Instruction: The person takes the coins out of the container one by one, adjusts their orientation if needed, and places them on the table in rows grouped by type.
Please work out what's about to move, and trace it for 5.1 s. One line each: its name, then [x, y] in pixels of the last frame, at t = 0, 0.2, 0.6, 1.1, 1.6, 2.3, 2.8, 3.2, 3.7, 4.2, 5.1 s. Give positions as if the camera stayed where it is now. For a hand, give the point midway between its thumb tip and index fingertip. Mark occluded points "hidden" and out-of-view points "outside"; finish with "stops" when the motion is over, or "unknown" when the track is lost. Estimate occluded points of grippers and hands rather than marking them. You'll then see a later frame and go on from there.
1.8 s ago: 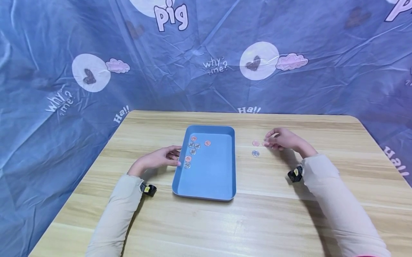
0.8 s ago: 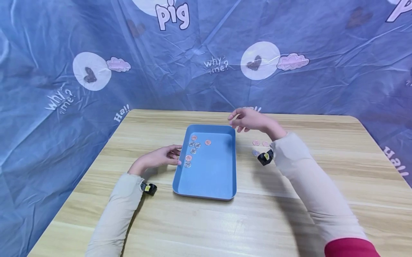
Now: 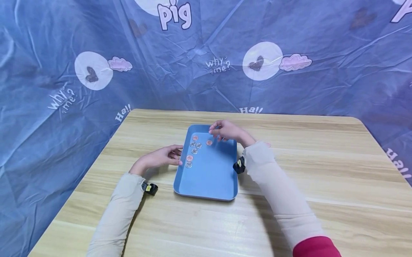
copper coin: [209, 143] [209, 143] [209, 143] [209, 143] [209, 143] [209, 144] [209, 147] [208, 145] [214, 127] [242, 123] [275, 137]
right hand: [213, 132] [212, 133] [212, 138] [212, 143] [212, 144] [214, 146] [212, 147] [210, 145] [217, 127] [247, 123] [280, 137]

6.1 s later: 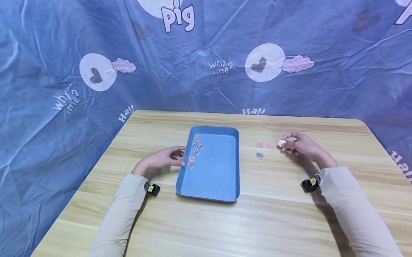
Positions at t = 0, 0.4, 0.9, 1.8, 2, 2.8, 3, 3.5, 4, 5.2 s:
right hand: [288, 143] [286, 145] [285, 147] [285, 144] [286, 138] [249, 133] [238, 132] [212, 136] [199, 147] [196, 162]

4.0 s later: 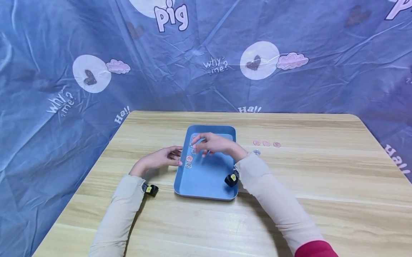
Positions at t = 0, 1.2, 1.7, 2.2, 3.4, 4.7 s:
silver coin: [189, 166] [189, 166] [189, 166] [188, 166] [192, 165] [186, 174]
right hand: [196, 147] [193, 162] [192, 165] [191, 167] [195, 167] [189, 177]

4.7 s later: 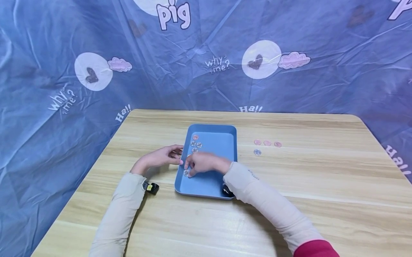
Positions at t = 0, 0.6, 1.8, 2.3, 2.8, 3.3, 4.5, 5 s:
silver coin: [187, 173] [189, 173] [194, 173] [193, 167] [209, 153] [236, 140] [270, 147] [269, 151]
right hand: [190, 175] [193, 175] [198, 176] [197, 168] [214, 154] [239, 141] [276, 148] [275, 153]

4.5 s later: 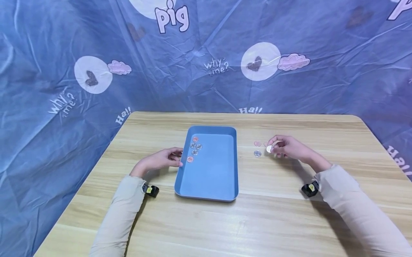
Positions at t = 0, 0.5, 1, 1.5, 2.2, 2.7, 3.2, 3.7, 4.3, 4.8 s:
right hand: [276, 150] [275, 155] [273, 155] [273, 155] [272, 153] [265, 144] [247, 134] [219, 134] [199, 142] [195, 147]

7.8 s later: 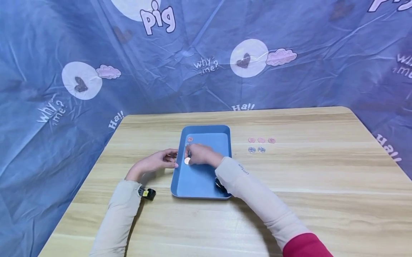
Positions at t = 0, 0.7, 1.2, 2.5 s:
copper coin: [187, 161] [190, 159] [186, 154] [242, 133]
right hand: [191, 162] [191, 160] [190, 156] [247, 134]

